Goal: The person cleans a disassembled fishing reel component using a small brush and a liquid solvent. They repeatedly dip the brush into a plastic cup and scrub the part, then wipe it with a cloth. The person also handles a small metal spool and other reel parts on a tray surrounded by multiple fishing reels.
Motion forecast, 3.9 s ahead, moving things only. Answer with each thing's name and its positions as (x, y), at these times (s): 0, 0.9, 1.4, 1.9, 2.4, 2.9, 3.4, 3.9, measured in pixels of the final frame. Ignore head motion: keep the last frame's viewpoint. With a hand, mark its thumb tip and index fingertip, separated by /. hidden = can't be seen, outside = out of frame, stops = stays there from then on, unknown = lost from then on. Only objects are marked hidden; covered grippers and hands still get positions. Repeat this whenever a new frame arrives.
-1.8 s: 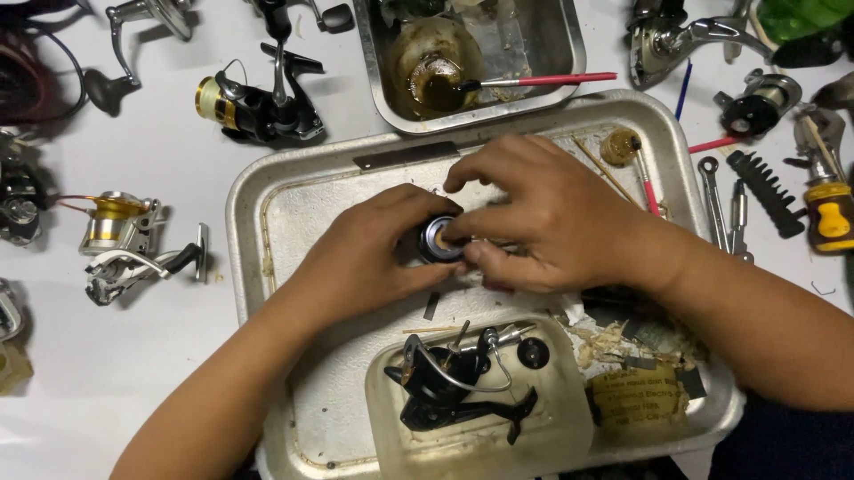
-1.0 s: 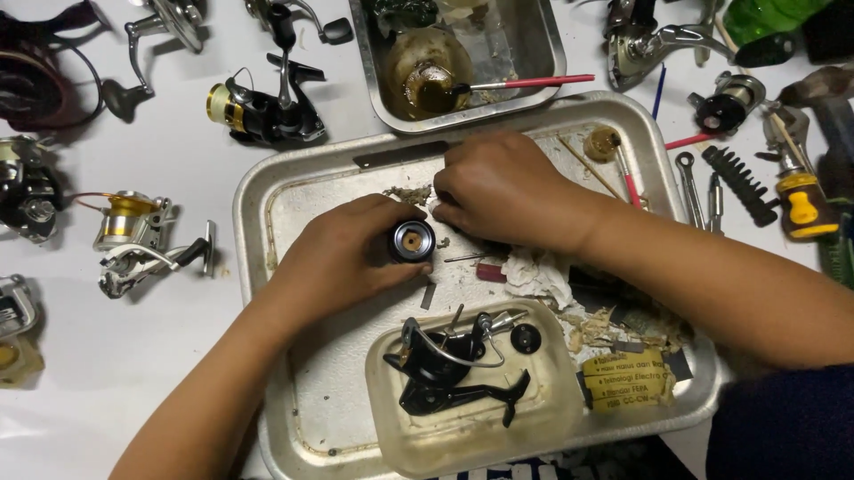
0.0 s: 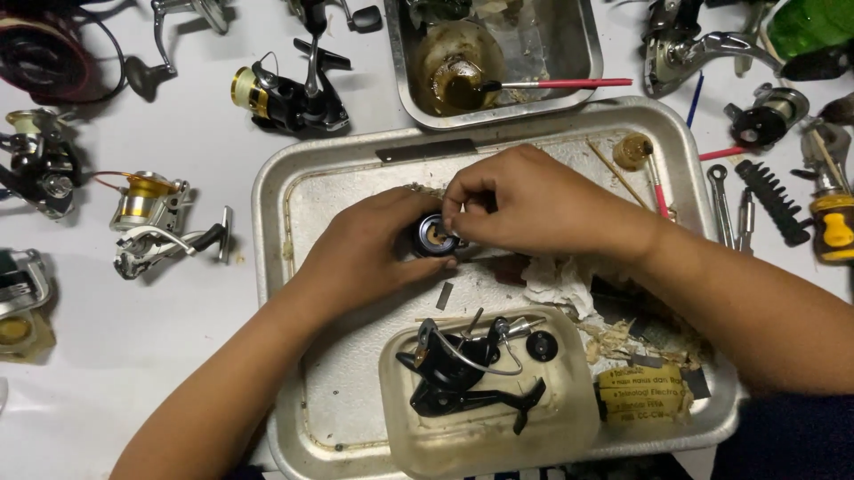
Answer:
left hand: (448, 266)/(450, 208) (443, 266)/(446, 207) (442, 272)/(449, 214) (432, 197)/(424, 135) outside outside outside outside
right hand: (454, 227)/(454, 229) (475, 173)/(466, 162) (485, 150)/(463, 139) (625, 19)/(613, 9) outside outside outside outside

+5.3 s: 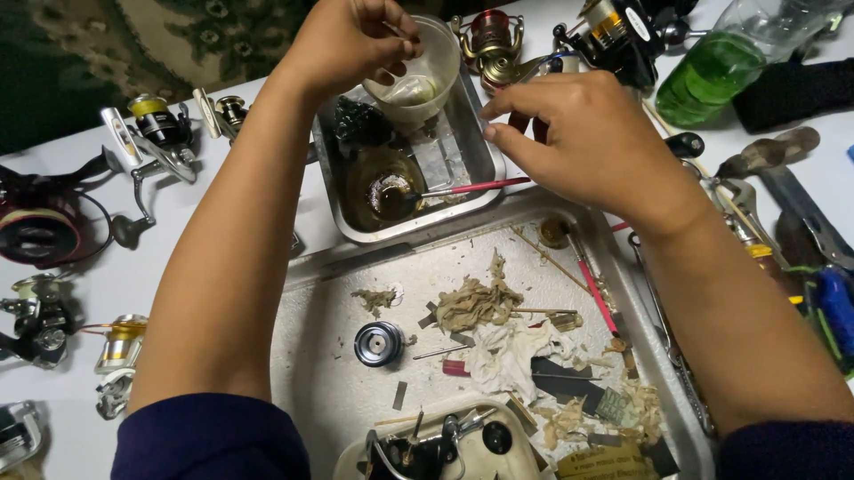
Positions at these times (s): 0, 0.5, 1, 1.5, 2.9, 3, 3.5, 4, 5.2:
red-handled brush with black bristles: (470, 188) (470, 188) (470, 188) (470, 188) (470, 188) (470, 188) (470, 188) (470, 188) (420, 41)
small brown drag washer: (415, 49) (411, 51) (408, 31) (406, 30) (407, 22) (407, 24) (405, 35) (404, 46) (360, 121)
left hand: (417, 48)/(410, 44) (409, 52)/(408, 37) (397, 39)/(405, 24) (400, 30)/(399, 25) (399, 34)/(401, 21) (395, 43)/(398, 27) (390, 38)/(409, 32) (405, 49)/(411, 43) (355, 130)/(355, 109)
right hand: (491, 131)/(491, 104) (429, 62)/(423, 48) (414, 35)/(405, 29) (409, 34)/(396, 25) (419, 25)/(413, 36) (426, 23)/(422, 38) (435, 29)/(433, 36) (421, 52)/(417, 42) (434, 41)/(426, 32)

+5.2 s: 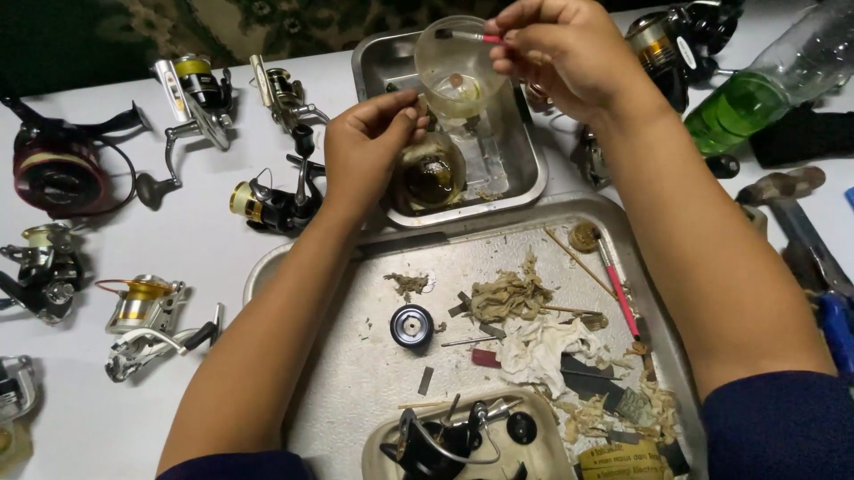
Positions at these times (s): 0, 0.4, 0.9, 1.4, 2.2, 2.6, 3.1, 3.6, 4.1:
red-handled brush with black bristles: (491, 37) (511, 23) (489, 55) (513, 36) (501, 76) (484, 137) (493, 139) (496, 145) (500, 146)
small brown drag washer: (420, 107) (426, 110) (430, 118) (427, 116) (430, 117) (433, 126) (435, 126) stops
left hand: (415, 114)/(416, 94) (419, 116)/(422, 98) (423, 125)/(428, 107) (419, 122)/(426, 104) (419, 120)/(429, 106) (427, 126)/(432, 112) (427, 126)/(433, 116) (428, 127)/(434, 117) (432, 131)/(441, 120)
right hand: (506, 39)/(503, 29) (501, 22)/(506, 14) (496, 50)/(488, 26) (505, 33)/(516, 1) (500, 79)/(508, 62) (464, 146)/(466, 138) (470, 141)/(465, 136) (474, 145)/(470, 141) (482, 147)/(478, 140)

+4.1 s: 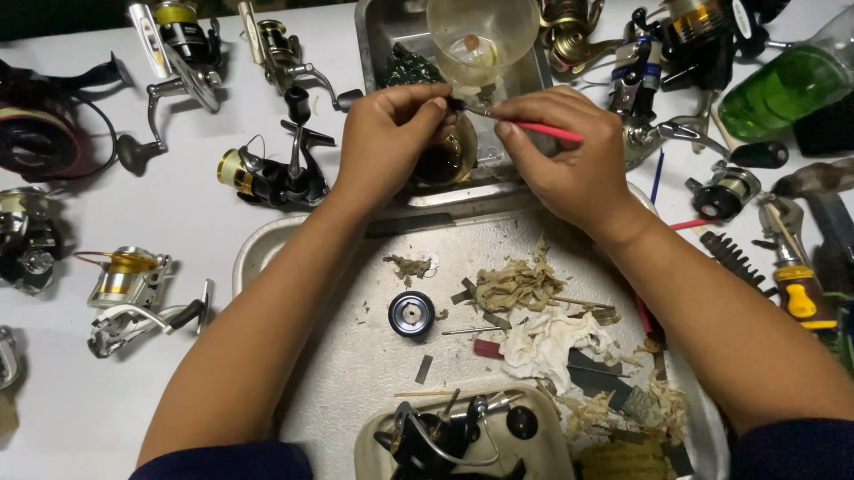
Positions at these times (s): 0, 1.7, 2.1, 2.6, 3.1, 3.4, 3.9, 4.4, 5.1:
left hand: (442, 102)/(453, 89) (438, 112)/(449, 127) (438, 110)/(454, 116) (435, 110)/(456, 93) stops

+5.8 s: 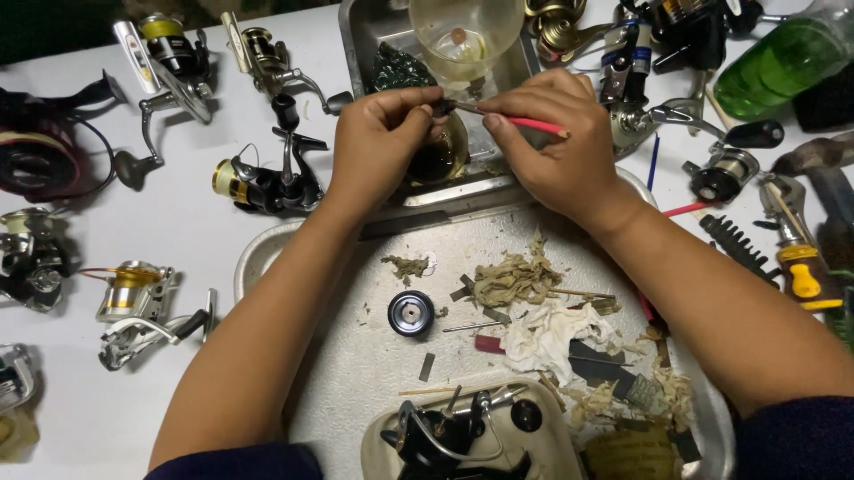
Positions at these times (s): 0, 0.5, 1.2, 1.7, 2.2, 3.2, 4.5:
red-handled brush with black bristles: (504, 117) (509, 127) (500, 143) (505, 130) (507, 121) (512, 123) (504, 130)
right hand: (486, 121)/(480, 114) (488, 125)/(483, 116) (478, 139)/(473, 129) (484, 135)/(477, 122) (483, 128)/(476, 118) (492, 121)/(485, 116) (481, 128)/(475, 115)

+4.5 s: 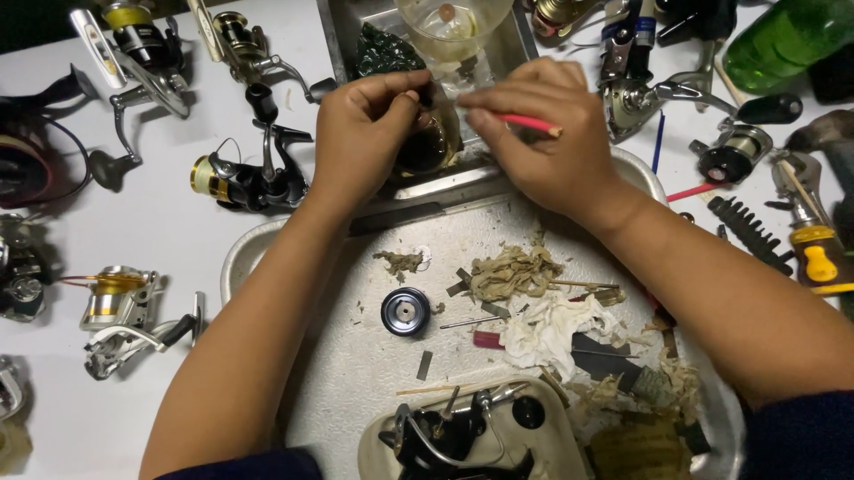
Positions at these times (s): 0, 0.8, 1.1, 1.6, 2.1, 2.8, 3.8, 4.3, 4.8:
red-handled brush with black bristles: (496, 115) (498, 112) (509, 88) (498, 97) (495, 104) (501, 110) (514, 98) (502, 117) (496, 123)
right hand: (472, 113)/(465, 99) (476, 111)/(472, 94) (484, 104)/(480, 86) (477, 107)/(475, 88) (477, 107)/(472, 89) (477, 108)/(469, 98) (492, 91)/(486, 83) (477, 112)/(471, 107) (475, 114)/(469, 105)

